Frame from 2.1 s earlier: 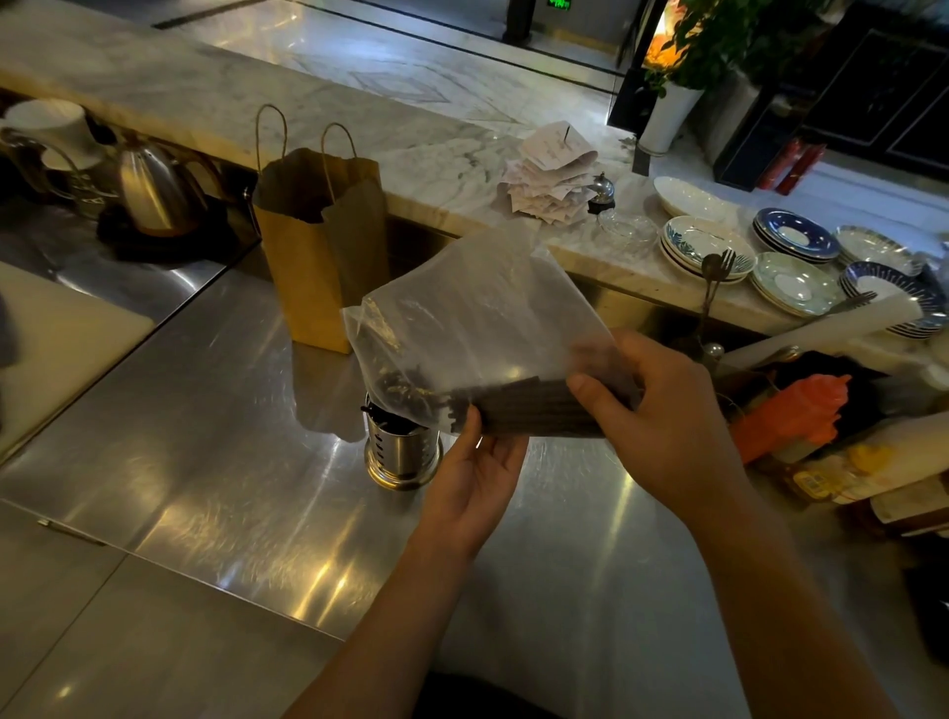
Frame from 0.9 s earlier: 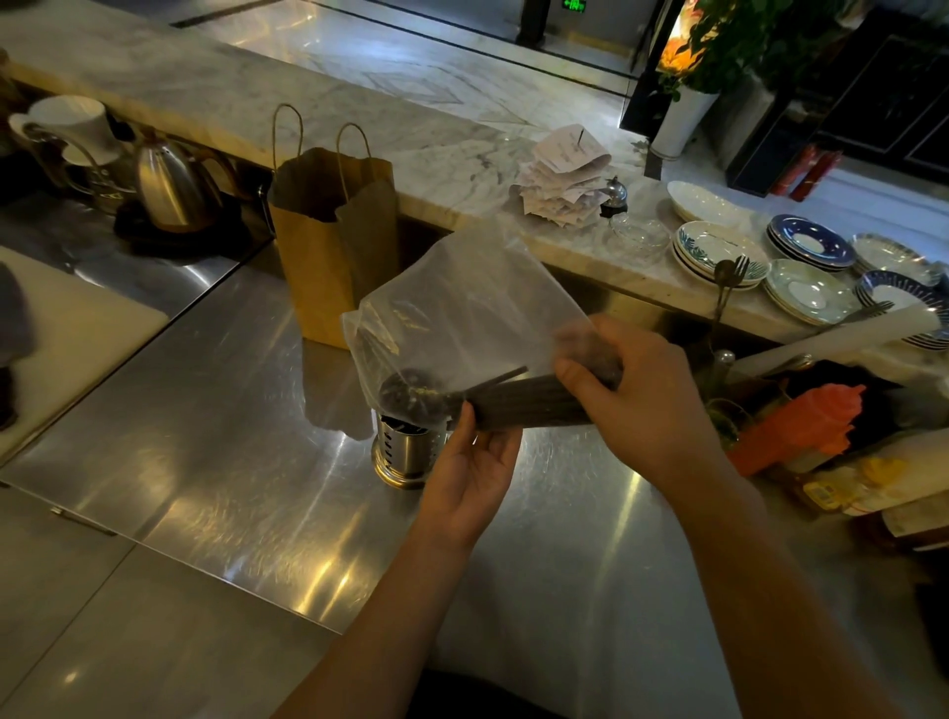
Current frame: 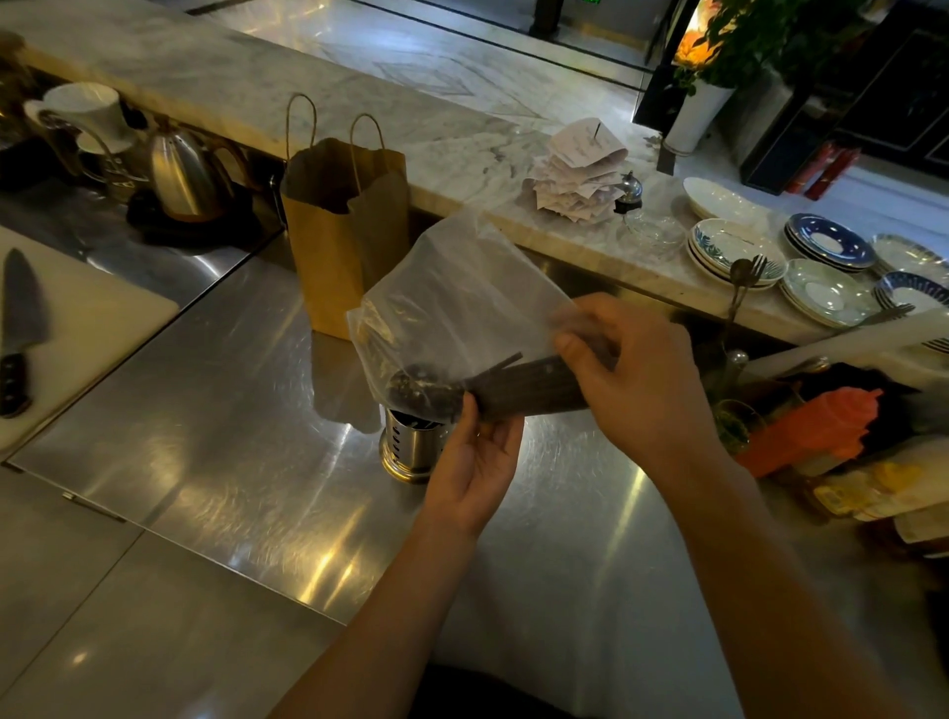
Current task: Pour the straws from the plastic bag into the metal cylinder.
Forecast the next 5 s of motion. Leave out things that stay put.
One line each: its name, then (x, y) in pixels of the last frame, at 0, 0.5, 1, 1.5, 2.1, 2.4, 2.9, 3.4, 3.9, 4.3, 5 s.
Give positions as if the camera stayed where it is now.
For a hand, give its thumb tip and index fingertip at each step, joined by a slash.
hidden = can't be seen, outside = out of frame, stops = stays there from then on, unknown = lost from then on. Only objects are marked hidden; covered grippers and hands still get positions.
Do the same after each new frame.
clear plastic bag: (467, 319) (479, 317) (459, 309) (422, 297) (424, 296) (421, 296) (413, 292) (403, 287) (394, 278) (401, 279) (428, 274)
bunch of black straws: (522, 388) (512, 390) (495, 380) (465, 368) (453, 361) (446, 369) (423, 392) stops
single black straw: hidden hidden hidden hidden hidden hidden hidden (485, 353) (485, 350) (490, 346) (463, 409)
left hand: (479, 393)/(510, 378) (482, 391)/(505, 379) (462, 420)/(497, 426) (373, 385)/(305, 316) (365, 323)/(362, 325) (359, 318)/(362, 325) (350, 322)/(353, 330) (343, 317)/(343, 330) (342, 312)/(343, 321) (345, 304)/(344, 318) (364, 313)/(367, 318)
right hand: (560, 329)/(557, 311) (551, 361)/(564, 322) (548, 330)/(549, 307) (501, 297)/(496, 271) (489, 312)/(508, 269) (472, 364)/(478, 342) (469, 353)/(470, 337) (461, 343)/(466, 334) (470, 336)/(471, 332) (476, 330)/(481, 323) (471, 316)/(475, 302)

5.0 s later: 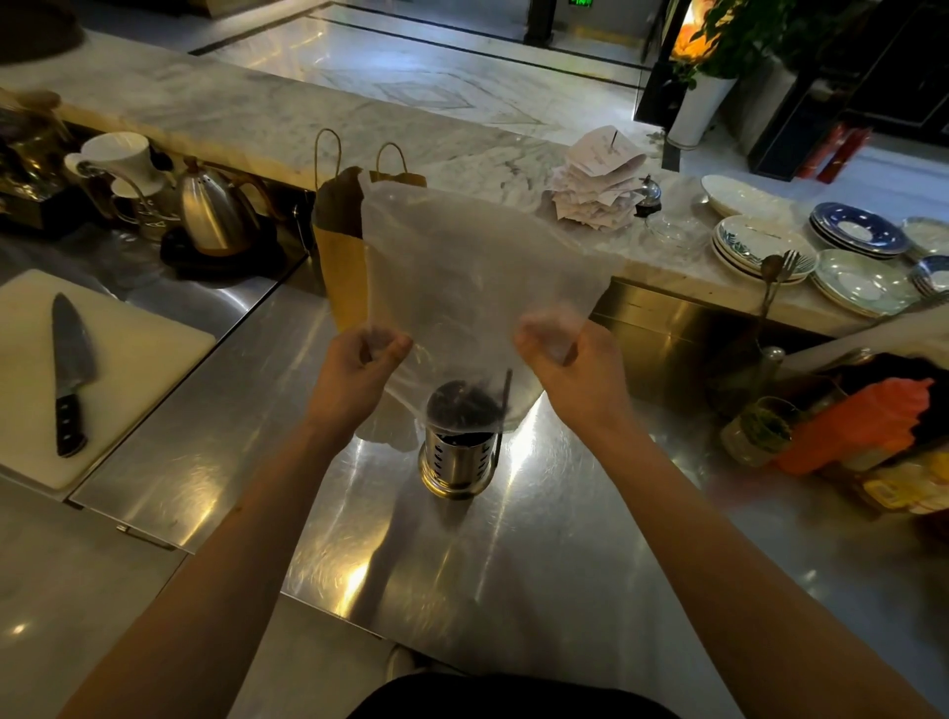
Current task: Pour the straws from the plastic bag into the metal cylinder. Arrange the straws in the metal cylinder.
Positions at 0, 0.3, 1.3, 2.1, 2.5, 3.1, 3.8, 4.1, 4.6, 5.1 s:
clear plastic bag: (472, 297) (468, 303) (594, 318) (636, 395) (608, 503) stops
single black straw: (501, 422) (500, 513) (500, 513) (500, 513) (500, 513) (514, 511) (571, 421) (558, 343) (475, 370) hidden
left hand: (407, 337)/(409, 341) (400, 337)/(404, 342) (487, 367)/(480, 370) (567, 428)/(551, 434) (535, 512)/(529, 510) (490, 548)/(486, 552) (528, 481)/(525, 472) (472, 452)/(444, 403) (457, 442)/(449, 391) (467, 443)/(469, 400)
right hand: (516, 334)/(518, 320) (511, 329)/(513, 324) (647, 350)/(643, 349) (679, 468)/(687, 458) (664, 531)/(668, 532) (668, 570)/(678, 537) (561, 416)/(555, 414) (540, 340)/(535, 337) (485, 361)/(492, 351) (496, 440)/(513, 396)

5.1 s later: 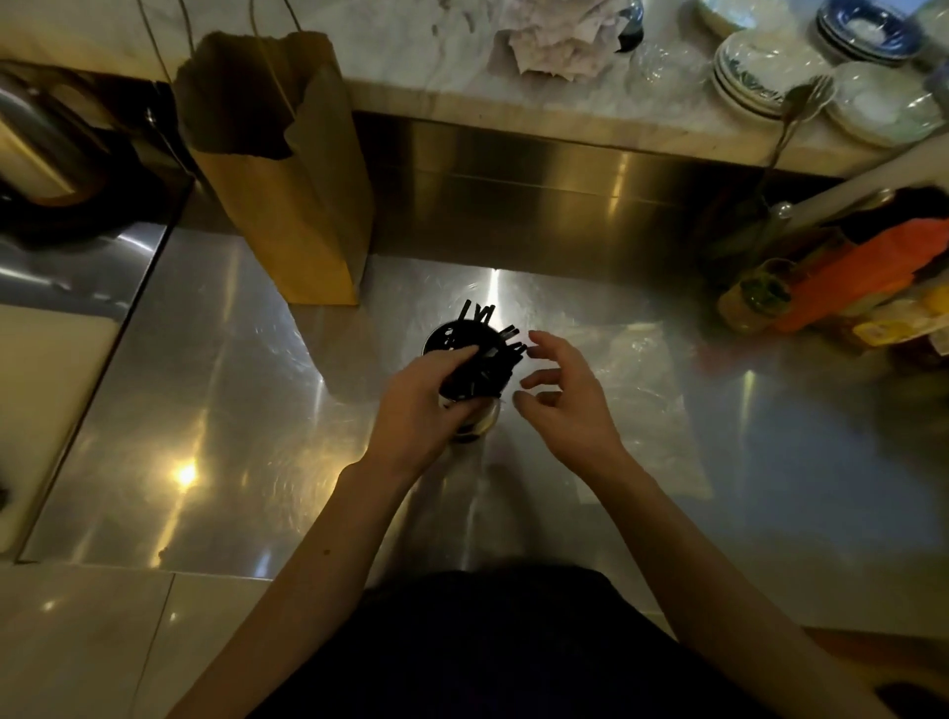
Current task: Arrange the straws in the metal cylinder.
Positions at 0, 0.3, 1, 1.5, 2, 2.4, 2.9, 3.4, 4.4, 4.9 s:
bunch of black straws: (477, 356) (475, 354) (476, 355) (491, 356) (480, 334) (474, 286) (464, 280) (452, 272) (467, 372) (456, 384)
left hand: (481, 400)/(471, 348) (469, 389)/(468, 362) (460, 384)/(465, 360) (457, 369)/(464, 347) (455, 295)/(460, 276) (466, 229)/(475, 218) (426, 215)/(433, 205) (350, 180)/(362, 169) (426, 282)/(448, 277) (444, 267)/(480, 282)
right hand: (516, 393)/(525, 336) (499, 386)/(514, 342) (500, 377)/(497, 362) (538, 323)/(538, 321) (532, 265)/(534, 253) (486, 210)/(500, 183) (498, 200)/(500, 199) (567, 171)/(554, 167) (475, 267)/(464, 268) (451, 261)/(450, 269)

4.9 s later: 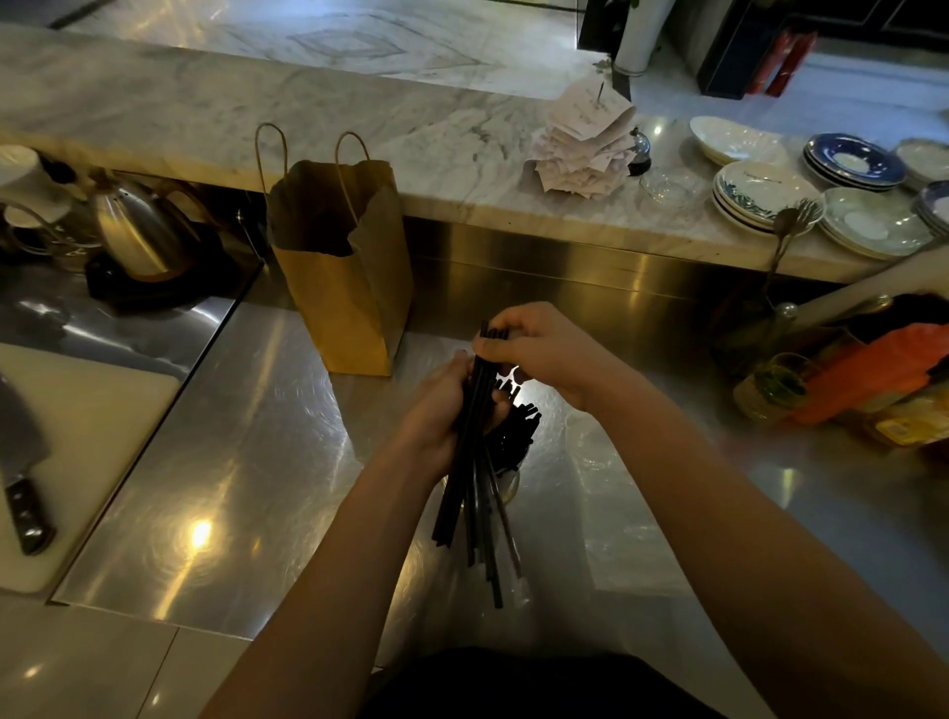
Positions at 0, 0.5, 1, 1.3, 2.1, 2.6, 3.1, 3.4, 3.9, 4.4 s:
bunch of black straws: (474, 452) (467, 452) (489, 368) (490, 350) (517, 474) (516, 488) (519, 481) (514, 481) stops
left hand: (469, 348)/(500, 363) (448, 305)/(467, 319) (486, 269)/(477, 273) (514, 303)/(521, 302) (536, 435)/(559, 414) (540, 460)/(561, 441) (544, 453)/(566, 438) (538, 453)/(563, 437) (539, 452)/(561, 436) (539, 446)/(560, 428)
right hand: (476, 344)/(475, 350) (515, 326)/(505, 327) (551, 392)/(487, 398) (536, 384)/(490, 386) (518, 394)/(507, 391) (541, 396)/(535, 380) (548, 381)/(556, 345) (569, 374)/(569, 341) (553, 386)/(551, 364) (553, 387)/(552, 367)

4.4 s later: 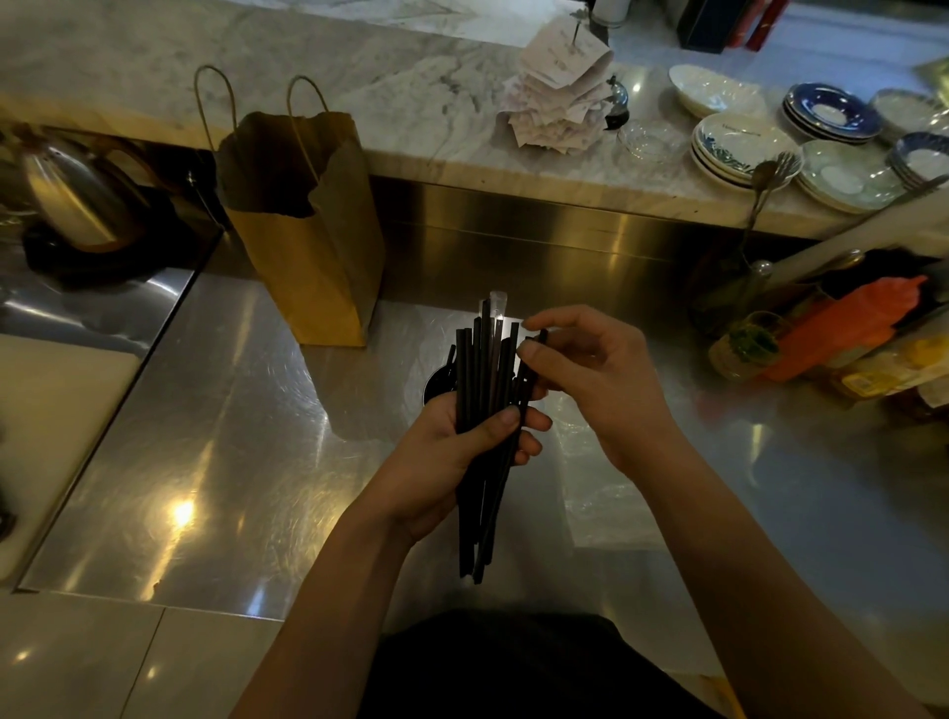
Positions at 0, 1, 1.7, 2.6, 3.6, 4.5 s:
bunch of black straws: (486, 445) (489, 443) (465, 444) (464, 407) (492, 438) (486, 455)
left hand: (515, 409)/(537, 391) (519, 417)/(543, 403) (487, 400)/(507, 381) (476, 371)/(497, 356) (515, 414)/(544, 397) (513, 427)/(539, 408)
right hand: (528, 348)/(527, 328) (517, 347)/(515, 341) (668, 276)/(678, 270) (507, 402)/(512, 333) (519, 303)/(511, 292) (612, 237)/(603, 230)

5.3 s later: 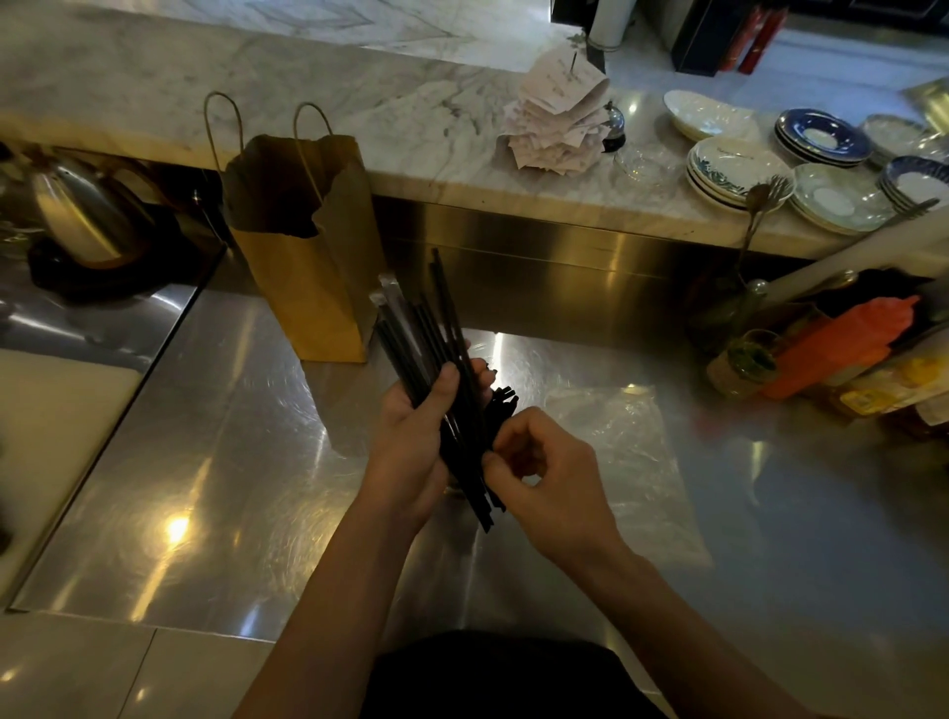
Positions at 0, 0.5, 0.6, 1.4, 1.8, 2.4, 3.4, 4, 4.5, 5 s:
bunch of black straws: (449, 397) (494, 445) (494, 450) (490, 459) (488, 460) (491, 465) (496, 366) (486, 351) (470, 390) (463, 406)
left hand: (452, 370)/(472, 352) (512, 420)/(541, 407) (514, 423)/(543, 409) (515, 431)/(544, 421) (514, 435)/(543, 424) (518, 448)/(550, 439) (503, 381)/(526, 370) (505, 357)/(511, 346) (486, 409)/(460, 349) (443, 389)/(443, 360)
right hand: (483, 460)/(489, 456) (511, 335)/(508, 286) (509, 341)/(499, 321) (505, 343)/(495, 315) (500, 362)/(479, 331) (496, 364)/(489, 361) (470, 339)/(459, 339) (465, 327)/(486, 324) (459, 379)/(468, 370) (463, 404)/(459, 368)

